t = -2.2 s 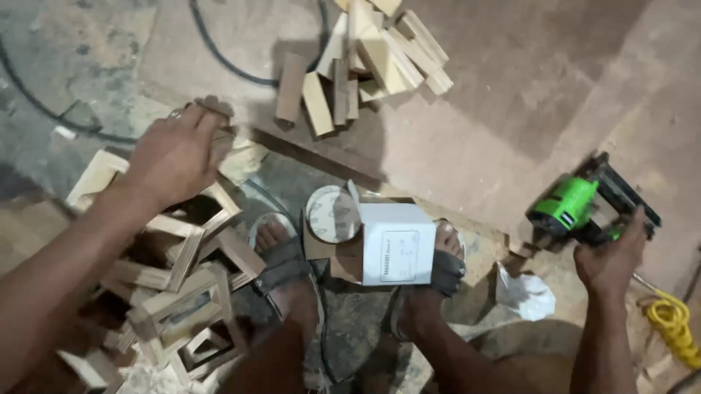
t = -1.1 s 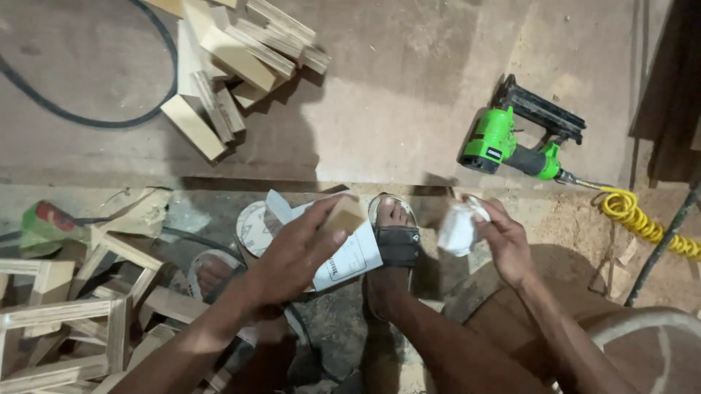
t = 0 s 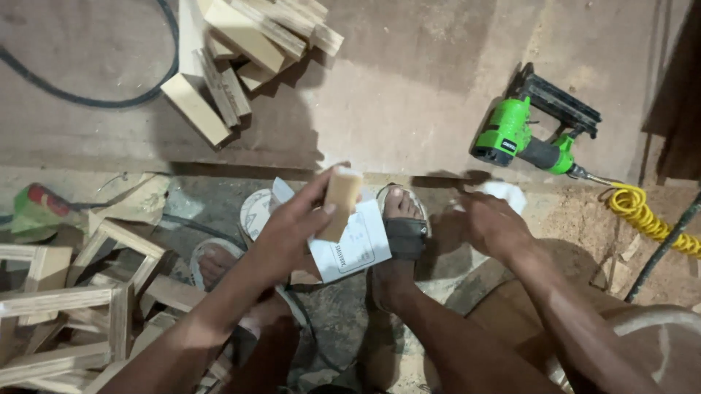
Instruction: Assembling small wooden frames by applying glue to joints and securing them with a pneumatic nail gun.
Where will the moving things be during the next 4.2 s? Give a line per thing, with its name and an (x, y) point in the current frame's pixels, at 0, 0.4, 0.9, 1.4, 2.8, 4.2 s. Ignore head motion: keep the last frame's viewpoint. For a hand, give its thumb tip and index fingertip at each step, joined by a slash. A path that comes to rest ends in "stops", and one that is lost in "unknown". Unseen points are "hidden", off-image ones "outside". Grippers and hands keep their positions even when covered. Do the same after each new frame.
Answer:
white plastic glue bag: (498, 199) (483, 206) stops
short plywood strip: (340, 205) (370, 183) (415, 159) (382, 158) (372, 153) (365, 156)
short pale plywood strip: (196, 109) (196, 109) (194, 105) (248, 165) (367, 155) (354, 155)
left hand: (331, 211)/(338, 168) (333, 169)/(362, 154) (212, 103)/(152, 77) (218, 133)/(267, 107) (380, 173)/(381, 142) (360, 166)/(369, 141)
right hand: (457, 228)/(455, 214) (380, 217)/(381, 165) (390, 163)/(399, 142) (379, 168)/(370, 138) (353, 163)/(362, 137) (366, 161)/(364, 135)

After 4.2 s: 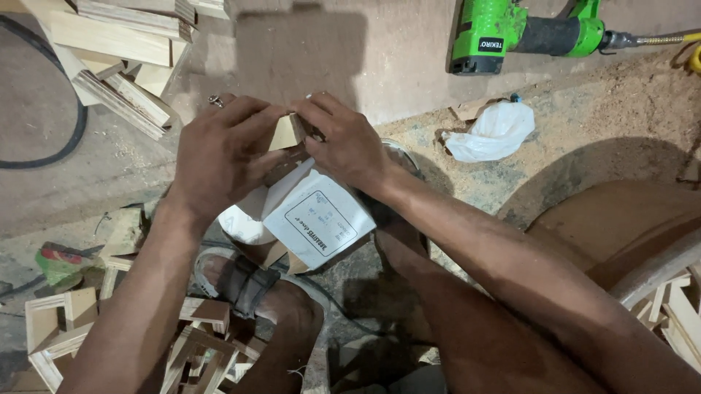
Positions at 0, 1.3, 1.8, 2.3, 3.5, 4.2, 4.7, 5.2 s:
green pneumatic nail gun: (520, 24) (514, 13) (465, 64) (385, 107) (333, 120) (393, 50) outside (482, 4)
short plywood strip: (307, 127) hidden hidden hidden hidden hidden (236, 99) (193, 91)
short pale plywood strip: (285, 132) hidden (291, 137) (298, 137) (286, 151) (249, 125) (216, 147) (178, 144)
yellow coiled air hose: (690, 53) (690, 69) outside (596, 265) (522, 305) outside outside outside
left hand: (288, 146)/(287, 114) (313, 153)/(289, 132) (311, 144)/(294, 121) (307, 145)/(294, 125) (260, 116)/(284, 87) (289, 131)/(256, 58) (219, 108)/(202, 95) (139, 125)/(68, 111)
right hand: (307, 133)/(290, 105) (485, 88)/outside (481, 107)/(503, 59) (448, 164)/(462, 155) (403, 173)/(412, 146) (438, 108)/(454, 74) (495, 56)/outside (480, 162)/(477, 132)

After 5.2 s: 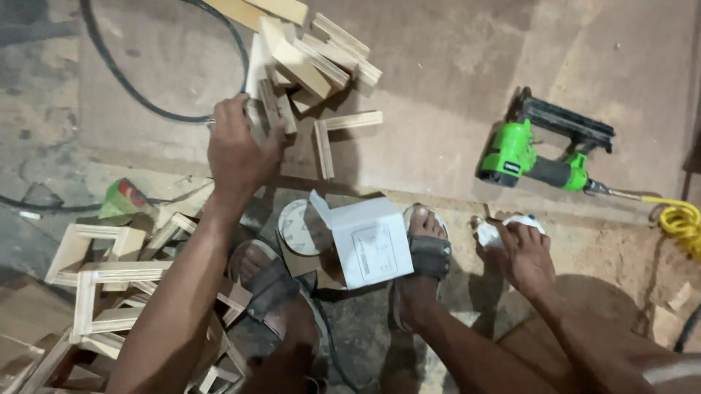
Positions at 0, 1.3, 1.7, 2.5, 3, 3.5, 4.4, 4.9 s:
white plastic glue bag: (513, 230) (464, 228) (496, 225) (493, 243) stops
short pale plywood strip: (323, 150) (323, 150) (323, 150) (326, 151) (388, 163) (399, 168) (405, 167) (407, 167)
plywood strip with a dark face: (269, 106) (396, 244) (365, 192) (458, 198) (393, 167) (396, 175) (397, 172) (393, 170)
left hand: (283, 123)/(249, 94) (384, 261)/(399, 232) (364, 198)/(355, 170) (317, 178)/(339, 154) (393, 183)/(387, 150) (398, 190)/(394, 160) (405, 183)/(402, 153) (407, 185)/(408, 157)
right hand: (493, 250)/(495, 227) (436, 272)/(438, 236) (485, 234)/(482, 219) (486, 199)/(446, 183) (399, 190)/(406, 155) (389, 184)/(392, 158) (394, 177)/(395, 148) (399, 179)/(399, 150)

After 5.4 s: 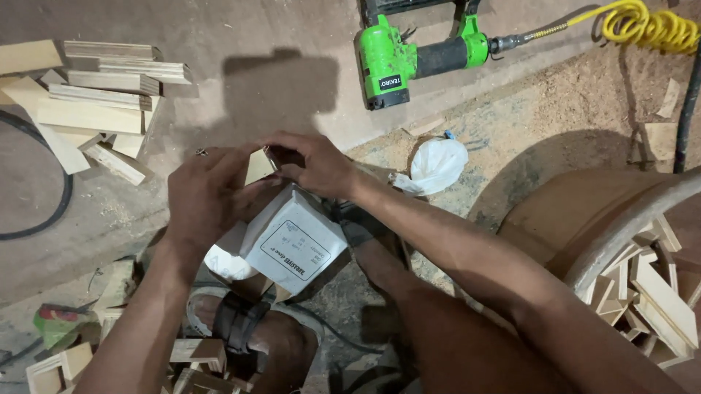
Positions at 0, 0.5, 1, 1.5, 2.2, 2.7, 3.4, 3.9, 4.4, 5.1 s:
green pneumatic nail gun: (416, 49) (416, 49) (416, 49) (416, 49) (412, 57) (322, 147) (310, 148) (299, 144) (354, 77) (438, 27)
short pale plywood strip: (259, 166) (261, 168) (257, 168) (259, 168) (263, 172) (274, 172) (273, 174) (273, 174) (250, 168) (218, 160)
plywood strip with a dark face: (274, 160) (274, 162) (269, 160) (272, 160) hidden hidden hidden hidden hidden (266, 176)
yellow coiled air hose: (652, 27) (652, 27) (652, 27) (652, 27) (643, 61) hidden hidden (521, 181) (602, 145) (612, 88)
left hand: (266, 183)/(259, 144) (266, 183)/(263, 143) (273, 184)/(257, 145) (273, 183)/(259, 148) (280, 188)/(264, 161) (251, 167)/(262, 170) (286, 175)/(259, 186) (287, 180)/(267, 167) (251, 163)/(256, 140) (248, 199)/(197, 116)
right hand: (276, 167)/(257, 140) (280, 168)/(258, 144) (277, 167)/(257, 141) (285, 168)/(265, 133) (420, 93)/(403, 32) (395, 185)/(380, 173) (377, 189)/(406, 190) (362, 185)/(386, 180) (380, 112)/(387, 55) (444, 77)/outside

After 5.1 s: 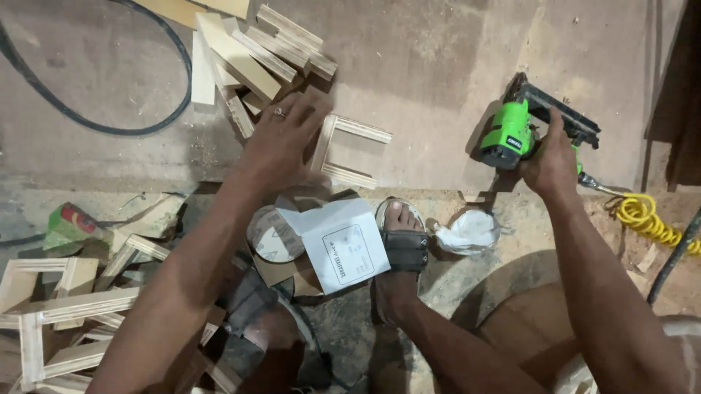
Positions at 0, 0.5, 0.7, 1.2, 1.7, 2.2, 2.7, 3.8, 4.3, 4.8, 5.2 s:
white plastic glue bag: (468, 232) (468, 232) (459, 232) (466, 215) (507, 204) (472, 125) (472, 98) stops
short plywood strip: (363, 130) (364, 129) (362, 127) (260, 103) (313, 192) (359, 170) (373, 168) stops
short pale plywood strip: (322, 146) (324, 149) (329, 149) (294, 178) (336, 190) (328, 150) (338, 147) stops
plywood strip with a dark face: (349, 176) (350, 175) (352, 174) (346, 122) (352, 132) (358, 121) (372, 119) stops
claw hammer: hidden hidden hidden hidden hidden hidden hidden outside outside (361, 292) (428, 166)
yellow coiled air hose: (655, 223) (651, 225) (675, 238) stops
left hand: (333, 188)/(331, 105) (329, 188)/(342, 111) (337, 192)/(345, 122) (239, 131)/(351, 150) (317, 236)/(335, 134) (341, 190)/(332, 105) (343, 175)/(339, 124) outside unknown
right hand: (515, 163)/(553, 106) (509, 171)/(550, 127) (451, 247)/(459, 203) (472, 219)/(468, 211) (549, 201)/(528, 179) (471, 97)/(489, 95) (443, 220)/(457, 196) (365, 138)/(369, 120) (531, 219)/(551, 203) (454, 349)/(442, 294) (419, 153)/(413, 136)

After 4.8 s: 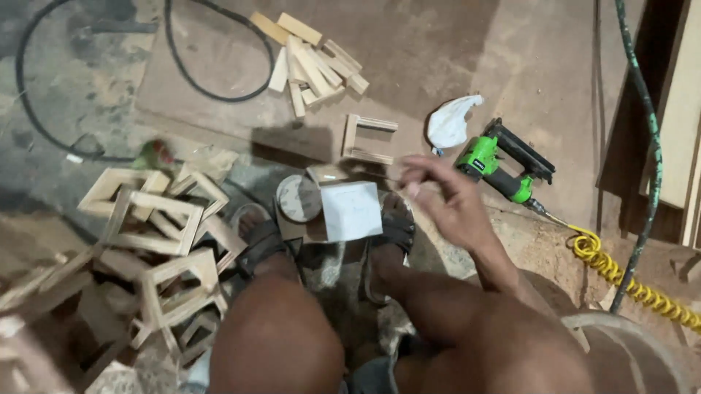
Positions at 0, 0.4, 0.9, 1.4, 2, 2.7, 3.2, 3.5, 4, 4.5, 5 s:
white plastic glue bag: (450, 123) (450, 123) (450, 123) (450, 123) (450, 123) (450, 123) (450, 123) (450, 123) (438, 130) (417, 168) (410, 162)
short plywood strip: (371, 156) (371, 156) (371, 156) (371, 156) (371, 156) (371, 156) (375, 144) (341, 154) (348, 177) (357, 194) (352, 191)
short pale plywood strip: (349, 136) (349, 136) (349, 136) (349, 136) (349, 136) (349, 136) (346, 131) (331, 137) (333, 148) hidden hidden
plywood strip with a dark face: (378, 126) (378, 126) (378, 126) (378, 126) (378, 126) (378, 126) (366, 110) (341, 114) (354, 129) (375, 151) (370, 151)
claw hammer: (356, 170) (390, 57) (358, 45) (349, 61) (373, 104) (393, 102) (435, 195) (415, 127) stops
left hand: (110, 261)/(137, 204) (396, 173)/(396, 136) (341, 154)/(332, 154) (352, 142)/(336, 149) (321, 152)/(314, 148) (346, 152)/(329, 109) (373, 152)/(356, 99) (347, 153)/(337, 100) (344, 174)/(349, 110) (350, 194)/(362, 124) (353, 190)/(355, 122)
right hand: (406, 196)/(402, 160) (407, 124)/(406, 119) (384, 124)/(394, 126) (371, 120)/(384, 127) (388, 166)/(399, 175) (411, 164)/(415, 176) (467, 219)/(470, 221) (457, 107)/(478, 111) (427, 131)/(430, 110) (408, 170)/(405, 156) (406, 161)/(411, 157)

